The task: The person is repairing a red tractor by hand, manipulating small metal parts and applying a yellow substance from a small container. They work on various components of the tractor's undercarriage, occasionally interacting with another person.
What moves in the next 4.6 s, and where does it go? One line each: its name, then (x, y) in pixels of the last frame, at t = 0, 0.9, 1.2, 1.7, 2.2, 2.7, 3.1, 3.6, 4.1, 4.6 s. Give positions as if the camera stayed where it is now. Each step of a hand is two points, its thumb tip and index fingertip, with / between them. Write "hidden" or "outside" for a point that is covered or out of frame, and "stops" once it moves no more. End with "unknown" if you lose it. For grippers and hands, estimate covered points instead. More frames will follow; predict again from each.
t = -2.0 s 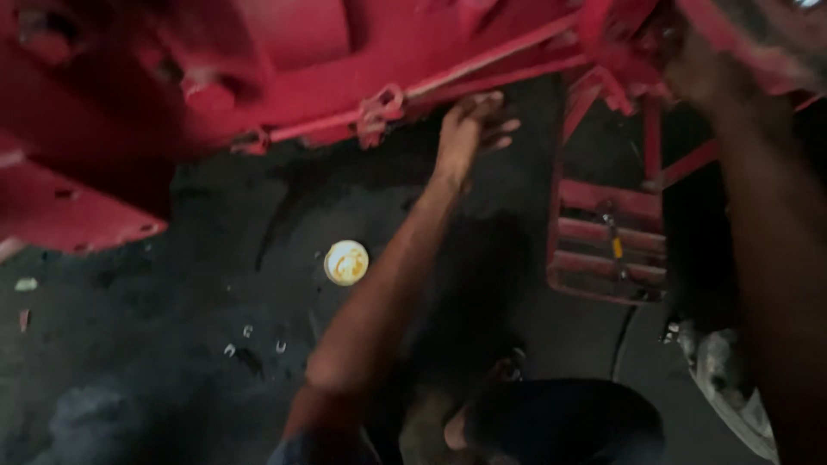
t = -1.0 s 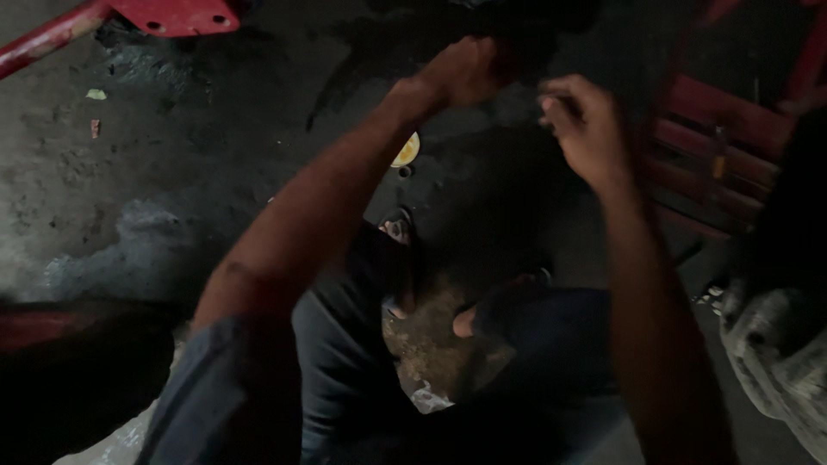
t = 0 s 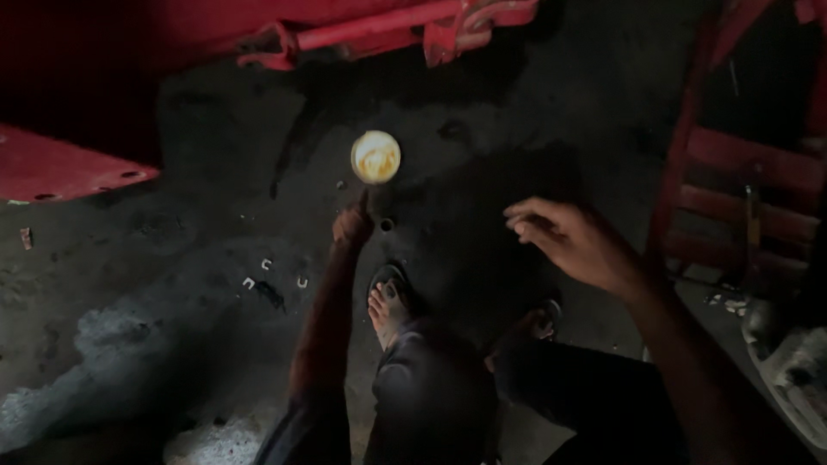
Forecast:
left hand: (366, 207)/(368, 191) (375, 229)/(373, 215) (389, 215)/(383, 208) (408, 205)/(401, 197) (534, 180)/(544, 180) (779, 130)/(759, 143) outside outside outside outside
right hand: (520, 226)/(508, 214) (523, 232)/(511, 223) (520, 234)/(508, 228) (519, 232)/(502, 231) (587, 189)/(576, 171) outside/(813, 175) outside unknown

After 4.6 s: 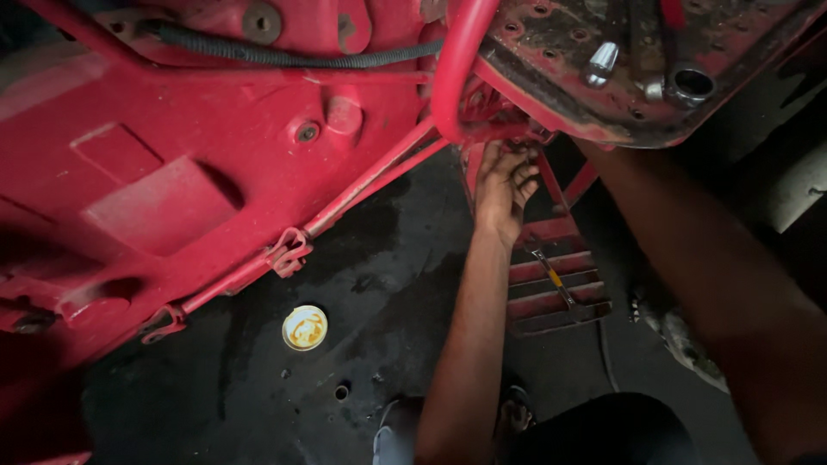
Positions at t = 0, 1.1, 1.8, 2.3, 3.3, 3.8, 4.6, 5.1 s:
left hand: (519, 154)/(515, 143) (512, 156)/(511, 148) (517, 162)/(520, 150) (526, 163)/(521, 151) (511, 120)/(511, 105) (509, 112)/(506, 103) (513, 117)/(509, 101) (509, 117)/(513, 111)

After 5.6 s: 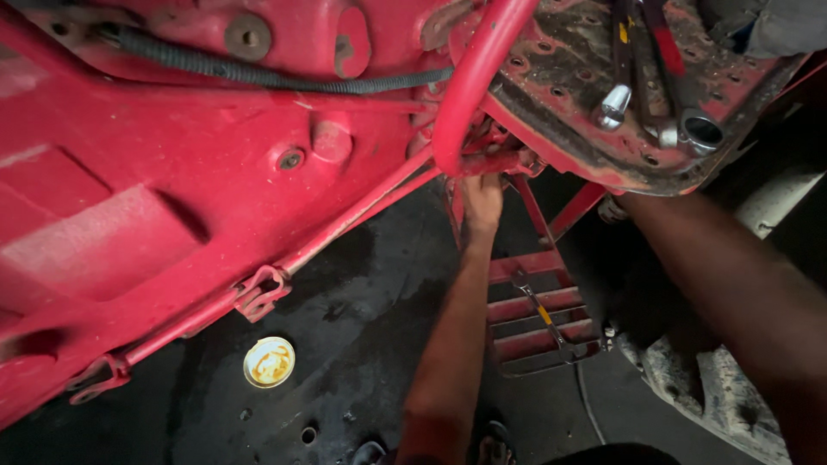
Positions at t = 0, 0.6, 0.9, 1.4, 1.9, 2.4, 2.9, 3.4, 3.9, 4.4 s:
left hand: (492, 162)/(502, 155) (493, 158)/(495, 156) (490, 158)/(492, 152) (493, 153)/(498, 153) (490, 151)/(490, 163) (482, 155)/(487, 146) (473, 218)/(482, 200) (279, 377)/(288, 367) (178, 444)/(189, 448) outside
right hand: (550, 104)/(550, 87) (554, 100)/(553, 85) (553, 101)/(552, 86) (550, 99)/(549, 86) (549, 97)/(548, 84) (544, 90)/(542, 76) (544, 257)/(536, 255) (303, 376)/(304, 380) (198, 441)/(209, 448) (268, 412)/(269, 409)

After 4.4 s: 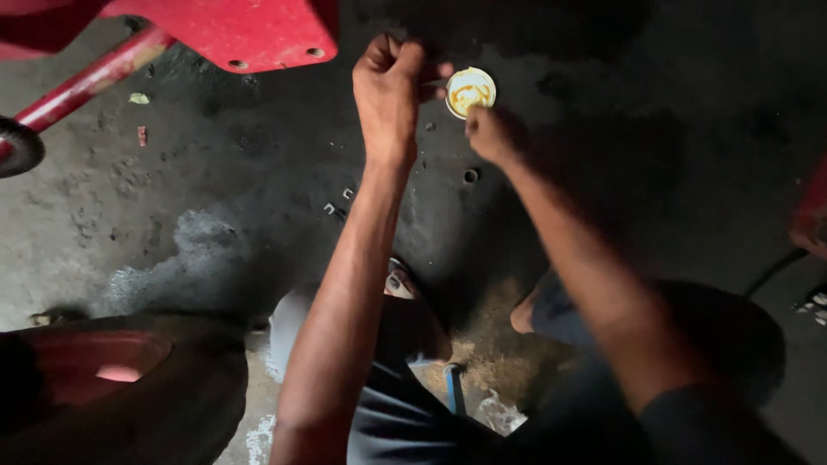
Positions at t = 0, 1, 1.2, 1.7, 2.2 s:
small dark metal pin: hidden hidden hidden (460, 12) outside
left hand: (412, 38)/(409, 62) (447, 59)/(456, 59) (447, 64)/(456, 62) (451, 1)/(458, 6) (400, 3)/outside
right hand: (471, 129)/(472, 127) (438, 178)/(437, 172) (429, 152)/(429, 147) (471, 13)/(472, 5) outside

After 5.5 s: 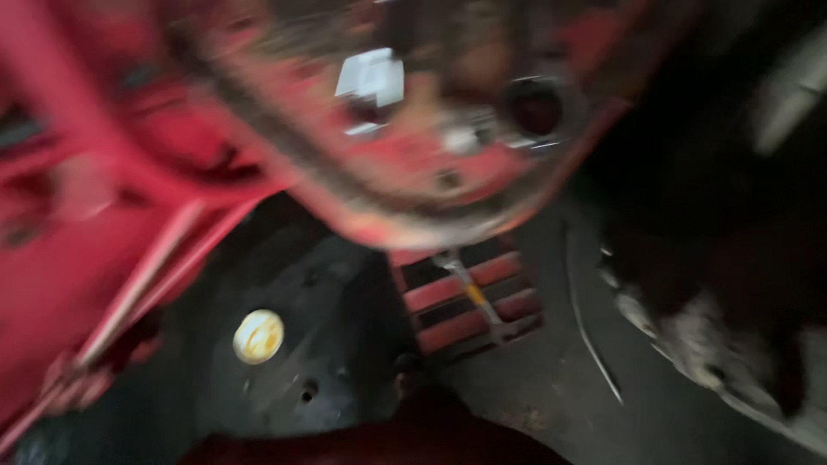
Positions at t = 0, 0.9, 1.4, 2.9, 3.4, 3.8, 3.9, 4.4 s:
right hand: outside/(207, 457) (230, 438)/(226, 414) (256, 374)/(250, 353) (268, 407)/(260, 391) (278, 386)/(264, 375) (246, 406)/(227, 393) (235, 411)/(218, 398) (99, 421)/(90, 409)

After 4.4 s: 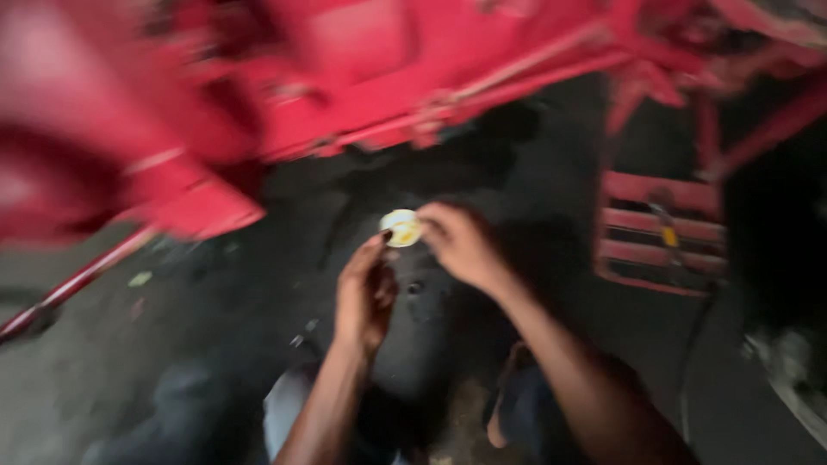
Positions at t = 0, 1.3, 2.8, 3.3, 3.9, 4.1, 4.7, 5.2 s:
red linkage rod with forked end: (388, 136) (413, 129) (387, 96) (372, 94) (371, 94) (377, 93) (366, 88) (366, 88)
small dark metal pin: hidden (274, 139) (277, 142) (283, 132) (279, 122) (283, 120) (278, 112) (278, 112)
left hand: (373, 245)/(384, 242) (281, 153)/(294, 142) (287, 155)/(296, 146) (297, 143)/(303, 129) (294, 135)/(295, 140) (295, 129)/(294, 135) (272, 165)/(305, 147) (260, 164)/(296, 138)
right hand: (418, 229)/(414, 221) (372, 145)/(373, 144) (348, 109)/(339, 111) (343, 101)/(331, 105) (339, 102)/(330, 105) (342, 103)/(336, 106) (323, 146)/(324, 151) (311, 192)/(312, 179)

